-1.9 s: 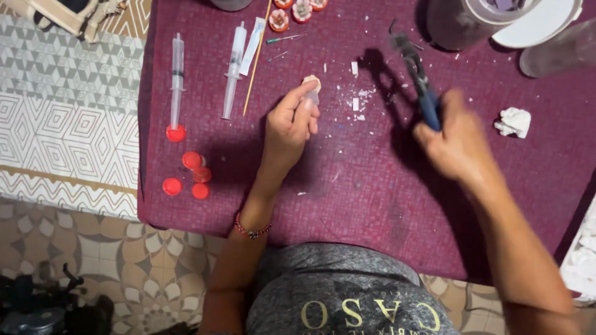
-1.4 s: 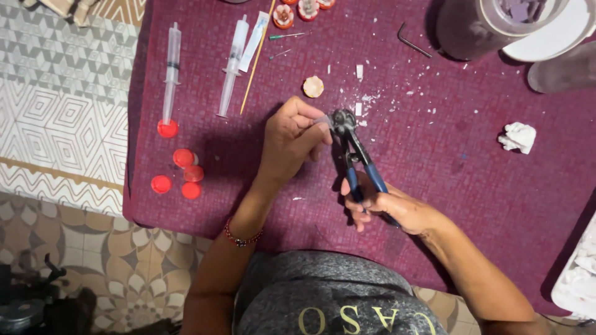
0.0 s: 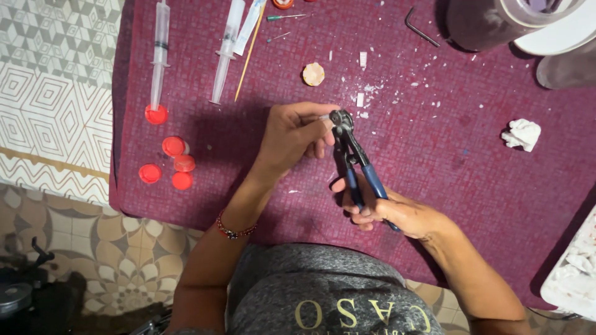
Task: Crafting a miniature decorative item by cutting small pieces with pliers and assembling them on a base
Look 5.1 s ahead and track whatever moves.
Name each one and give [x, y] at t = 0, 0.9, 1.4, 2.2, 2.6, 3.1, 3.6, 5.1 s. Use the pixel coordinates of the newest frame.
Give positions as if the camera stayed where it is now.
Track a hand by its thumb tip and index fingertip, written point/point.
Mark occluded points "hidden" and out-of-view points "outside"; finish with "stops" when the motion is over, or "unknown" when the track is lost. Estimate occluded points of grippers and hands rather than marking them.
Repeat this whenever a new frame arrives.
right hand: [363, 216]/[352, 204] [358, 204]/[349, 196] [349, 197]/[357, 201] [360, 216]/[357, 206] [358, 208]/[352, 200] [352, 200]/[360, 204] [377, 197]/[355, 189] [354, 210]/[343, 200]

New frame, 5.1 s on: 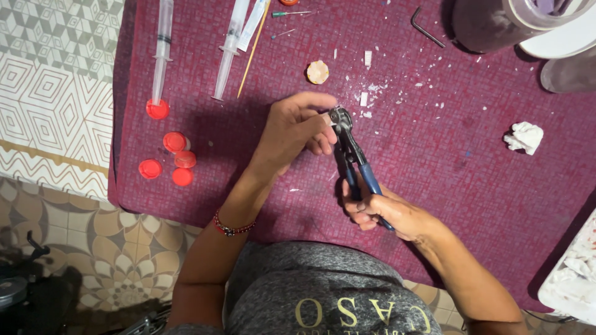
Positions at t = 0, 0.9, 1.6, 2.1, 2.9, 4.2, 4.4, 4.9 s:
blue-handled nipper pliers: [353, 155] [354, 154] [365, 147] [358, 155] [356, 156] [392, 136] [378, 145] [369, 152]
small lilac glass piece: [328, 117] [328, 115] [326, 112] [333, 116] [330, 117] [324, 108] [329, 108] [341, 111]
left hand: [326, 122]/[334, 103] [326, 122]/[337, 103] [329, 114]/[332, 101] [335, 124]/[337, 109] [337, 126]/[340, 108] [327, 118]/[324, 98] [331, 118]/[329, 96] [343, 120]/[346, 101]
right hand: [356, 209]/[345, 199] [353, 201]/[359, 205] [387, 194]/[354, 186] [365, 213]/[356, 200] [360, 212]/[346, 199] [404, 193]/[370, 178] [400, 204]/[360, 190] [375, 213]/[345, 198]

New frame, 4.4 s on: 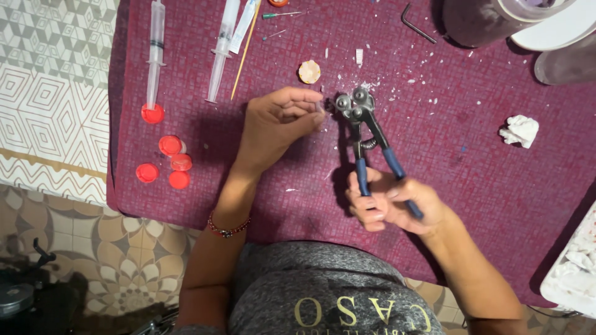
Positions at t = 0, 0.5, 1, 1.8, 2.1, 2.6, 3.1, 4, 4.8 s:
blue-handled nipper pliers: [370, 143] [361, 150] [358, 153] [355, 155] [357, 155] [353, 157] [352, 156] [416, 117] [400, 124]
small lilac glass piece: [319, 108] [331, 110] [334, 113] [334, 113] hidden hidden hidden hidden hidden
left hand: [322, 118]/[320, 96] [333, 119]/[335, 100] [336, 121]/[335, 103] [333, 125]/[331, 107] [339, 126]/[331, 89] [316, 93]/[352, 98] [312, 88]/[349, 91] [315, 111]/[352, 85] [338, 123]/[334, 122]
right hand: [394, 202]/[354, 188] [369, 211]/[339, 196] [369, 216]/[339, 194] [363, 212]/[346, 199] [370, 214]/[347, 198] [368, 217]/[344, 200] [357, 210]/[349, 199] [416, 182]/[393, 160] [395, 192]/[375, 164]

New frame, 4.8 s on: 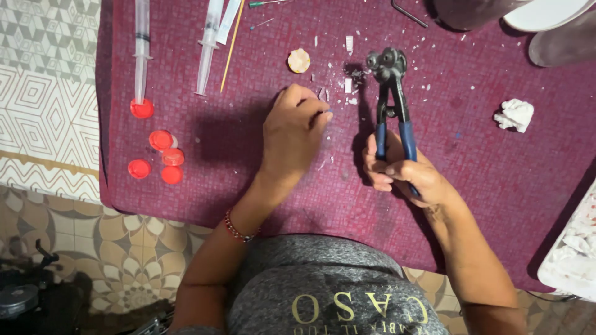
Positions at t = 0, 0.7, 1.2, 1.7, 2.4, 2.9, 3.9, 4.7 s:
blue-handled nipper pliers: [392, 111] [371, 125] [356, 145] [353, 147] [346, 148] [346, 143] [419, 100] [401, 107]
small lilac glass piece: hidden [327, 84] [326, 103] [326, 103] hidden hidden [320, 98] hidden
left hand: [329, 113]/[326, 112] [328, 88]/[329, 89] [325, 87]/[330, 95] [329, 95]/[333, 99] [301, 66]/[345, 89] [299, 64]/[337, 83] [298, 92]/[313, 72] [341, 99]/[336, 106]
right hand: [388, 181]/[368, 153] [384, 189]/[358, 170] [375, 212]/[347, 189] [373, 207]/[343, 190] [361, 205]/[337, 189] [348, 197]/[342, 186] [405, 168]/[393, 142] [391, 175]/[374, 147]

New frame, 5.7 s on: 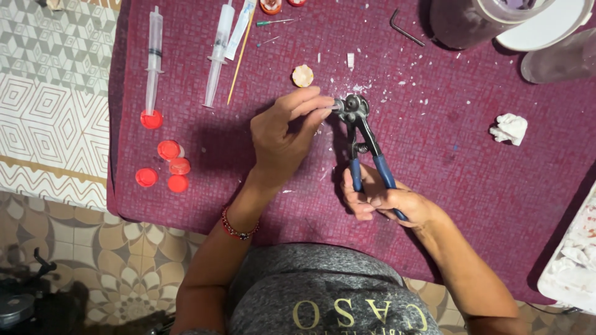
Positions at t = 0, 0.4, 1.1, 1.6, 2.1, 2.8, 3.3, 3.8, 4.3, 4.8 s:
small lilac glass piece: [335, 105] [338, 113] [287, 91] [319, 100] [329, 102] [330, 105] [334, 109] stops
left hand: [330, 105]/[321, 89] [335, 115]/[329, 98] [281, 93]/[278, 92] [311, 103]/[309, 87] [327, 102]/[324, 94] [324, 102]/[325, 107] [332, 107]/[327, 107] [334, 108]/[322, 105] [330, 108]/[325, 107] [331, 108]/[328, 108]

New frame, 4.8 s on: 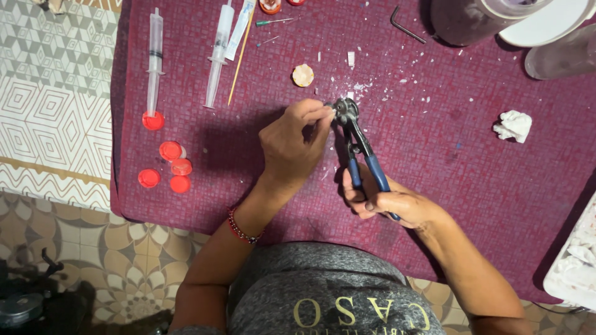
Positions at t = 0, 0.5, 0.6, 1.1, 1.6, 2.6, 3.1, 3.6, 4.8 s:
right hand: [367, 212]/[344, 190] [365, 206]/[347, 190] [364, 202]/[351, 187] [371, 208]/[350, 194] [372, 210]/[339, 179] [373, 207]/[338, 186] [373, 212]/[335, 176] [377, 216]/[336, 181] [364, 201]/[355, 188]

